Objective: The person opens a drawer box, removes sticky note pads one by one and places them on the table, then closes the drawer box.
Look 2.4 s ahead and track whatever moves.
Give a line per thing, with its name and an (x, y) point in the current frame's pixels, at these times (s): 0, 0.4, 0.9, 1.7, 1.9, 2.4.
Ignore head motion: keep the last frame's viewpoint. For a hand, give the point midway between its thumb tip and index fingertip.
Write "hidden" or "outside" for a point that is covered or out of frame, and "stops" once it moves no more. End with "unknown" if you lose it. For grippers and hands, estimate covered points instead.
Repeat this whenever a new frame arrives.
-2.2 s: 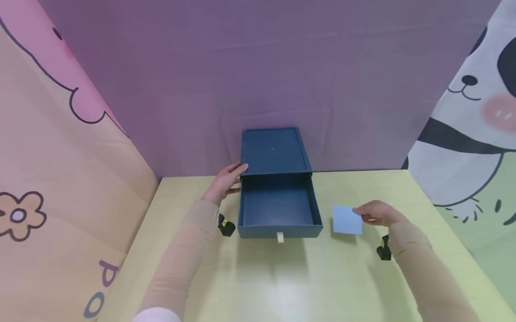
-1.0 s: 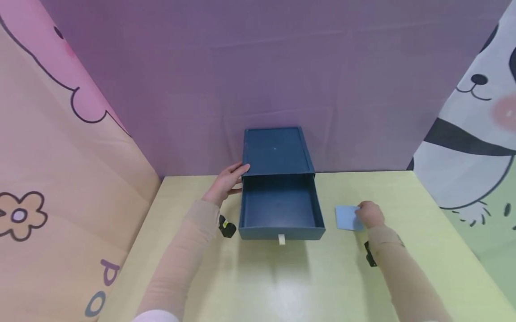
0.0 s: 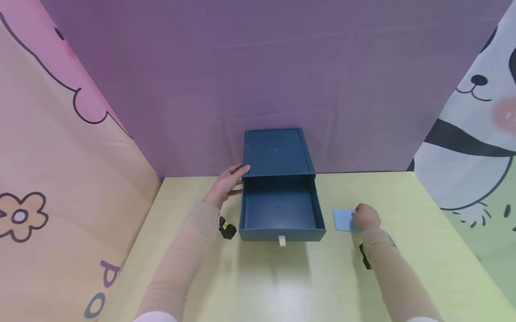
right hand: (357, 213) (357, 212) (359, 205) (355, 186) (349, 179) (330, 184)

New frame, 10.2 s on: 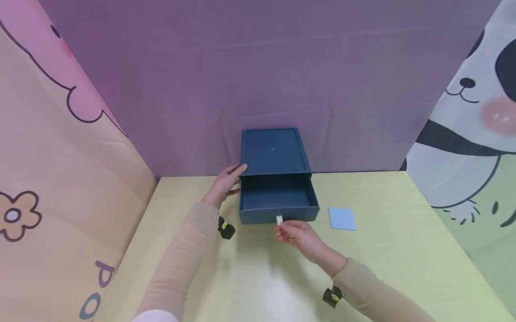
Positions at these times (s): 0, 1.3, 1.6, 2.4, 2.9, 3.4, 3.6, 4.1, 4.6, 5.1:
right hand: (277, 229) (276, 221) (275, 220) (276, 215) (276, 213) (276, 212) (276, 211) (276, 210) (275, 208) (275, 205)

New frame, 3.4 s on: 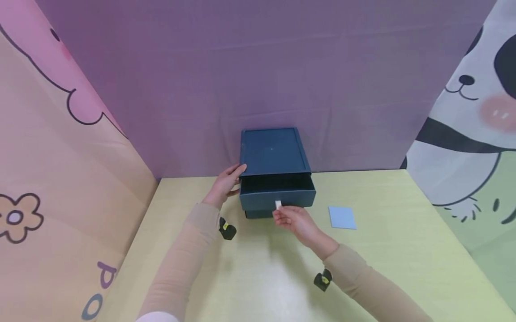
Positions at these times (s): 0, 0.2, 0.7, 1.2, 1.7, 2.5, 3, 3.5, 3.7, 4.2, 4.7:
right hand: (276, 211) (276, 210) (276, 209) (275, 207) (275, 205) (275, 201) (274, 198) (274, 196) (275, 196) (274, 193) (274, 191)

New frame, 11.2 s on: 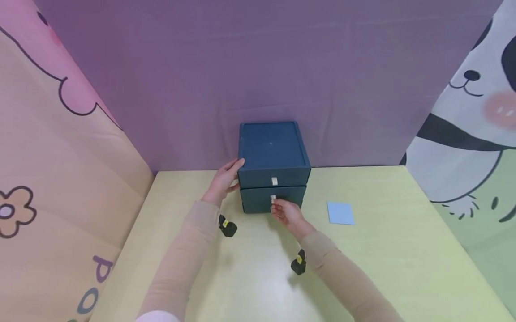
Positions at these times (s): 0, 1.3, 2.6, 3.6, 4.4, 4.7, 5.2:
right hand: (274, 201) (275, 204) (275, 208) (276, 208) (276, 213) stops

